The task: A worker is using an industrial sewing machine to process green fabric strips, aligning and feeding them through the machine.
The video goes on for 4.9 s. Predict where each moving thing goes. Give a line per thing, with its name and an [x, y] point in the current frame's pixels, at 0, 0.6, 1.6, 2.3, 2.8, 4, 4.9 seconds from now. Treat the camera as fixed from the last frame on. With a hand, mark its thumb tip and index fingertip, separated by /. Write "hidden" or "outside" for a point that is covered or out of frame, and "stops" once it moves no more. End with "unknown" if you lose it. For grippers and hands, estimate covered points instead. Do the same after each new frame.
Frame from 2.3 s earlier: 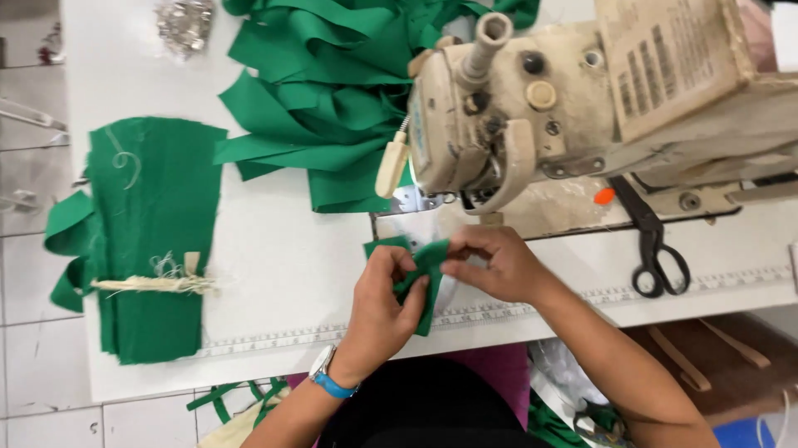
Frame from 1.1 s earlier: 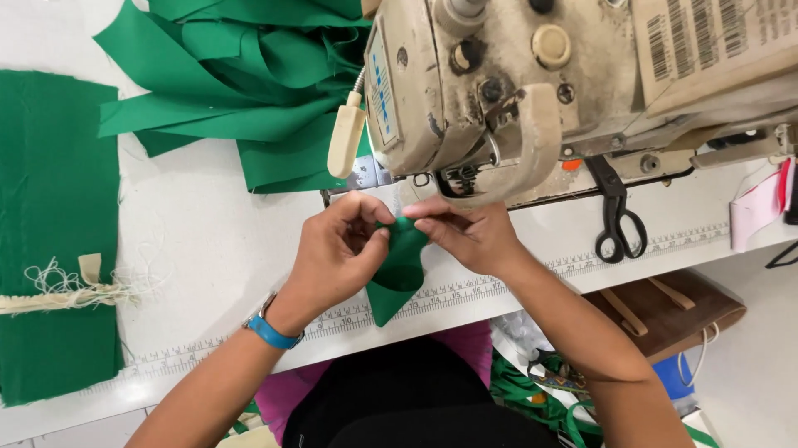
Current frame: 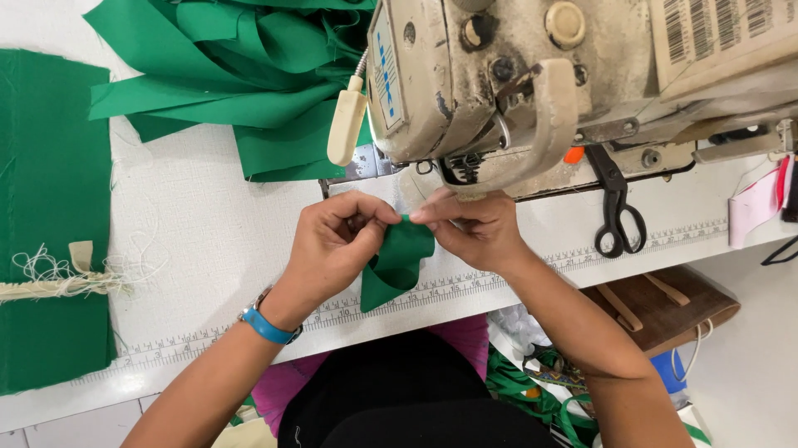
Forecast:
green fabric strip: [394, 261] [369, 262] [311, 206] [314, 176] [317, 168] [313, 154] [313, 154]
left hand: [383, 221]/[394, 218] [369, 205]/[370, 199] [392, 224]/[390, 188] [391, 209]/[390, 159] [380, 222]/[388, 184] [211, 112]/[207, 99] [67, 117]/[28, 133]
right hand: [422, 216]/[412, 214] [407, 230]/[391, 229] [396, 236]/[388, 228] [401, 214]/[381, 192] [402, 222]/[383, 198] [417, 220]/[399, 193] [415, 221]/[399, 193]

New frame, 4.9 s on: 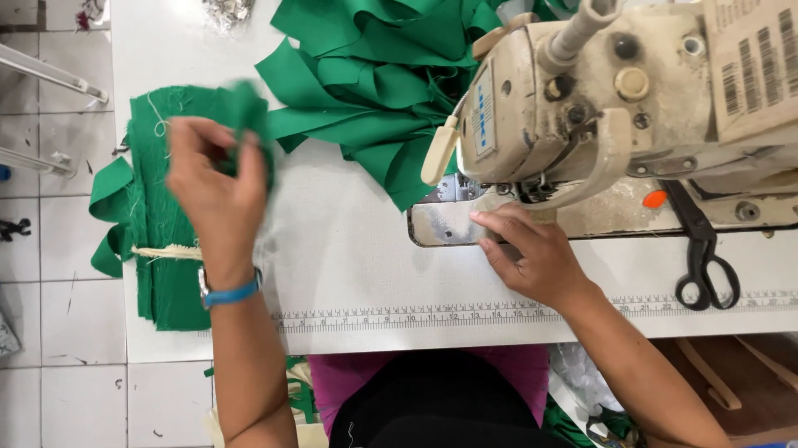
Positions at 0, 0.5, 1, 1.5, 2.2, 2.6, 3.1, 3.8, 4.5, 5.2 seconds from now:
tied bundle of green fabric strips: [168, 212] [168, 212] [195, 208] [202, 237] [213, 239] stops
green fabric strip: [249, 131] [438, 274] [423, 280] [423, 299] [417, 277] [415, 283] [443, 267] [431, 271] [428, 265] [413, 238]
left hand: [245, 136]/[223, 145] [481, 256]/[473, 196] [228, 148]/[146, 127] [312, 260]/[294, 181] [460, 224]/[476, 214] [471, 224]/[473, 209] [474, 215]/[482, 210] [462, 218]/[471, 214] [446, 205]/[441, 191] [450, 227]/[456, 203]
right hand: [484, 242]/[472, 216] [477, 251]/[478, 241] [484, 254]/[491, 249] [480, 261]/[479, 253] [491, 225]/[487, 212] [495, 233]/[491, 213] [495, 216]/[493, 203] [496, 228]/[491, 219] [484, 231]/[461, 226] [470, 241]/[461, 238]

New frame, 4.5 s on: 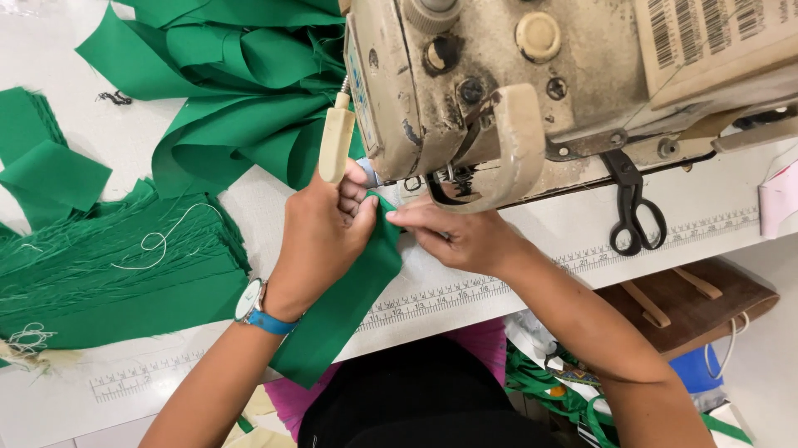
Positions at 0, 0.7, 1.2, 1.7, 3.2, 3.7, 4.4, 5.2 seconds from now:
green fabric strip: [347, 291] [324, 259] [331, 207] [331, 202] [287, 262] [287, 262] hidden hidden
green fabric strip: hidden hidden hidden hidden hidden hidden [345, 314] [395, 297]
left hand: [368, 198]/[360, 182] [378, 221]/[380, 193] [389, 242]/[381, 177] [391, 237]/[382, 180] [272, 221]/[279, 214] [229, 293]/[211, 285] [330, 284]/[327, 278] [392, 251]/[390, 245]
right hand: [414, 223]/[387, 222] [399, 239]/[391, 234] [400, 233]/[382, 215] [401, 222]/[379, 204] [410, 231]/[394, 203] [311, 303]/[314, 289] [361, 289]/[352, 249] [410, 248]/[403, 234]

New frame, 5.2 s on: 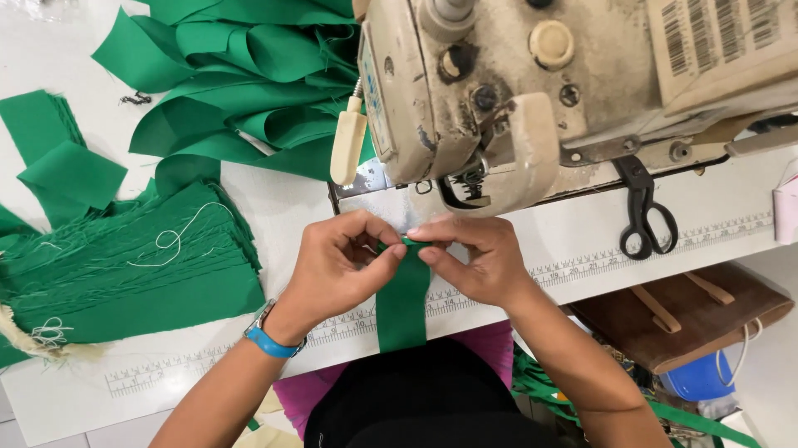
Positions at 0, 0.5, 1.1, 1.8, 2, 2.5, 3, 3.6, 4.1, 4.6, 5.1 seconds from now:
green fabric strip: [403, 296] [400, 294] [399, 293] [402, 296] [403, 299] [377, 289] [367, 310] [322, 238] [312, 245] [322, 250] [323, 251]
left hand: [401, 250]/[398, 244] [397, 243]/[405, 229] [387, 242]/[398, 232] [389, 248]/[400, 244] [390, 257]/[398, 250] [373, 217]/[382, 193] [388, 216]/[392, 206] [396, 222]/[394, 192] [402, 231]/[385, 177] [387, 232]/[391, 193] [376, 229]/[389, 198]
right hand: [418, 248]/[411, 234] [423, 246]/[416, 231] [419, 246]/[416, 234] [432, 246]/[425, 251] [436, 253]/[432, 258] [409, 237]/[400, 240] [403, 243]/[401, 241] [421, 220]/[394, 202] [424, 225]/[397, 206] [427, 226]/[401, 207] [424, 220]/[393, 197]

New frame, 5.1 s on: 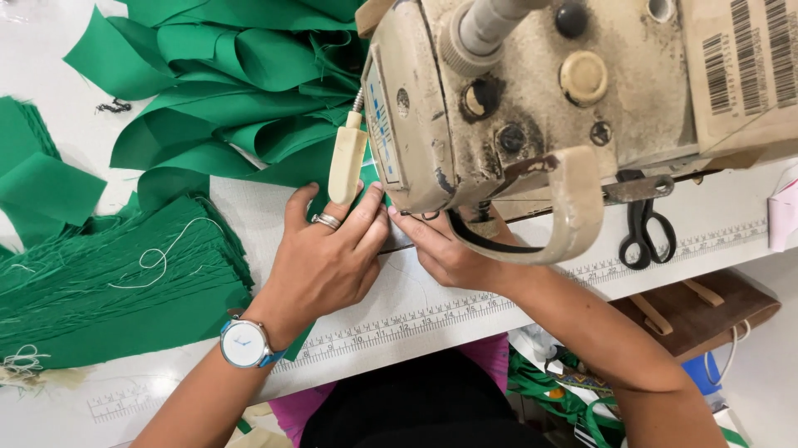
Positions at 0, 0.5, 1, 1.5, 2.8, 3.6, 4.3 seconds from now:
green fabric strip: [318, 268] [323, 257] [310, 248] [248, 148] [194, 168] stops
left hand: [373, 243]/[386, 211] [367, 221]/[378, 183] [249, 227]/[259, 213] [201, 303]/[196, 306] [383, 255]/[391, 242] [386, 243]/[398, 232] [384, 255]/[394, 249]
right hand: [423, 233]/[391, 210] [419, 225]/[374, 199] [424, 236]/[400, 212] [243, 193]/[196, 153] [429, 254]/[408, 221] [420, 239]/[409, 224] [427, 261]/[415, 261]

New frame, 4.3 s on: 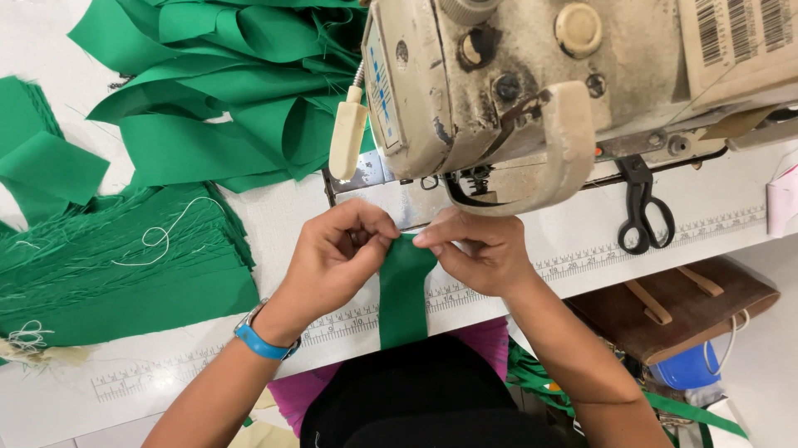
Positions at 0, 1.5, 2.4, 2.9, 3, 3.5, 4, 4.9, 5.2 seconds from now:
green fabric strip: [403, 289] [347, 257] [290, 252] [288, 239] [287, 238] [304, 210] [222, 145] stops
left hand: [387, 236]/[398, 230] [389, 237]/[392, 187] [408, 236]/[389, 183] [383, 218]/[387, 177] [380, 217]/[386, 177] [376, 189]/[379, 147] [226, 292]/[204, 265] [395, 239]/[393, 224] [373, 215]/[384, 209]
right hand: [430, 242]/[418, 241] [409, 241]/[394, 230] [422, 221]/[390, 201] [421, 218]/[394, 196] [423, 217]/[392, 193] [417, 214]/[389, 186] [320, 278]/[358, 271] [405, 247]/[408, 235] [409, 218]/[398, 206]

